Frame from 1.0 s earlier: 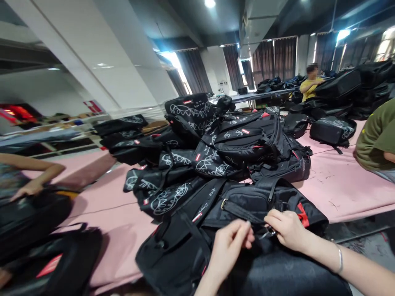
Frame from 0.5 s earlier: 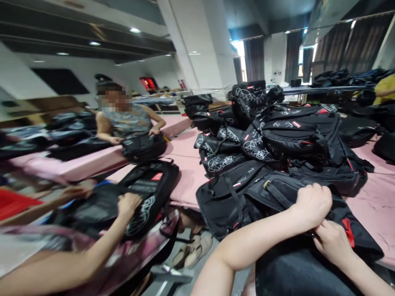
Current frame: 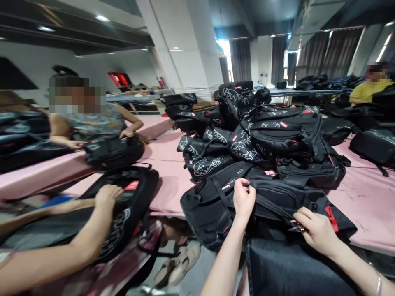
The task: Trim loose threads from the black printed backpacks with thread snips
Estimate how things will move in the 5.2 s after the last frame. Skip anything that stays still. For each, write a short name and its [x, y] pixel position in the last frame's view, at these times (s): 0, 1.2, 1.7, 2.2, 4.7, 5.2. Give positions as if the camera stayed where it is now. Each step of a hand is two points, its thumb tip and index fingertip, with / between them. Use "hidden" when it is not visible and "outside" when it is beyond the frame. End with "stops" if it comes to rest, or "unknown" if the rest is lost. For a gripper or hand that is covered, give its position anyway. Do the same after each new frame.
thread snips with red ribbon: [297, 227] [303, 240] [356, 230] [339, 230] [365, 268] [358, 249]
left hand: [249, 185]/[249, 179] [265, 210]/[270, 213] [257, 215]/[267, 211] unknown
right hand: [303, 222]/[294, 220] [304, 226]/[297, 225] [352, 222]/[344, 216] [331, 227]/[329, 219] [363, 254]/[354, 252] [356, 240]/[347, 232]

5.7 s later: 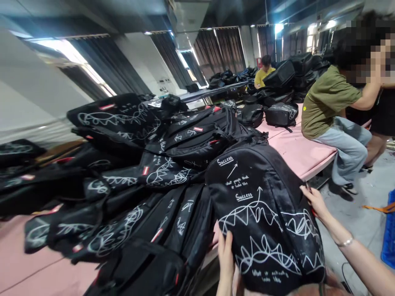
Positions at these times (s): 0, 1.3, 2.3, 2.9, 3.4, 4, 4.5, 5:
thread snips with red ribbon: [308, 191] [268, 198] [287, 222] [284, 215] [277, 205] [216, 241] [216, 241] [218, 238]
left hand: [230, 229]/[223, 222] [195, 263]/[197, 258] outside unknown
right hand: [301, 188]/[298, 192] [261, 199]/[261, 195] [284, 231]/[282, 221] [278, 223]/[279, 216] [270, 213]/[271, 205] [214, 247]/[218, 239] [213, 248]/[215, 245] [213, 246]/[217, 242]

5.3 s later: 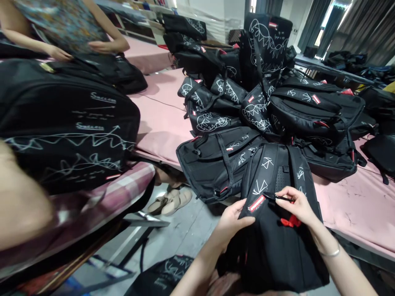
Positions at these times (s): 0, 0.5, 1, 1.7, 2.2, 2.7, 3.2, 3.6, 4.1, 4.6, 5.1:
thread snips with red ribbon: [281, 197] [277, 189] [276, 186] [271, 189] [271, 188] [271, 189] [271, 190] [270, 192] [269, 194] [276, 177] [270, 181]
left hand: [257, 218]/[259, 199] [251, 216]/[256, 199] [250, 215]/[256, 199] [249, 218]/[256, 200] [251, 219]/[256, 201] [250, 219]/[255, 199] [250, 220]/[256, 200] [252, 220]/[258, 200] [252, 221]/[258, 203] [243, 212]/[245, 184] [245, 213]/[249, 184]
right hand: [277, 201]/[277, 199] [274, 194]/[273, 191] [272, 192]/[271, 188] [266, 196]/[266, 192] [268, 196]/[267, 191] [267, 195]/[267, 190] [267, 198]/[267, 193] [265, 200]/[265, 195] [265, 203]/[264, 197] [273, 183]/[270, 177] [268, 186]/[265, 181]

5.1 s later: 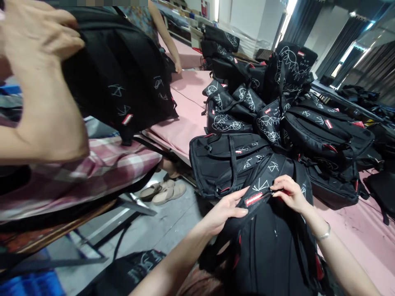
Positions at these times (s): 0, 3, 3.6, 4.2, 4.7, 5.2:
thread snips with red ribbon: [276, 191] outside [306, 269] [362, 222] [330, 213] [319, 191]
left hand: [249, 215]/[255, 188] [284, 228]/[283, 223] [286, 172]/[281, 172] [325, 188]/[306, 193] [310, 206]/[309, 194] [311, 221]/[310, 222]
right hand: [274, 194]/[271, 190] outside [304, 265]/[293, 254] [364, 219]/[360, 206] [338, 213]/[331, 211] [319, 191]/[312, 191]

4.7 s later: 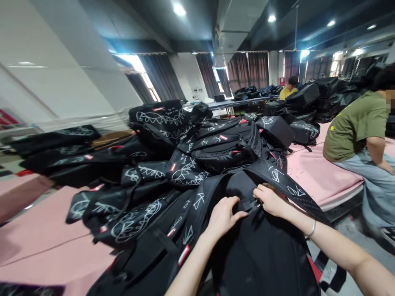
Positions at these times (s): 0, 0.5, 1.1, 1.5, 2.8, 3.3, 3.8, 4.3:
thread snips with red ribbon: [256, 203] [243, 194] [270, 241] [277, 250] hidden hidden [258, 205] [297, 198]
left hand: [245, 213]/[240, 205] [248, 227]/[250, 227] [246, 234]/[250, 229] [257, 245]/[259, 254] [245, 218]/[247, 220] [246, 218]/[247, 219] [246, 211]/[247, 215] [261, 218]/[260, 228]
right hand: [260, 197]/[255, 202] [244, 194]/[239, 200] [267, 220]/[265, 224] [276, 226]/[268, 227] [265, 203]/[263, 204] [255, 203]/[258, 207] [262, 204]/[258, 206] [288, 204]/[287, 196]

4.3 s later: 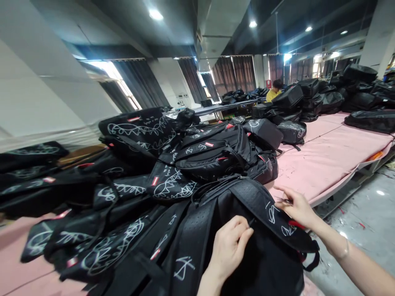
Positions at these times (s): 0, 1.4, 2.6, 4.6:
thread snips with red ribbon: [284, 202] [268, 230] [288, 225] [260, 239]
left hand: [248, 228]/[248, 240] [245, 221]/[236, 216] [235, 248]/[233, 230] unknown
right hand: [275, 209]/[275, 201] [257, 233]/[252, 227] [281, 223]/[277, 214] [262, 233]/[252, 236]

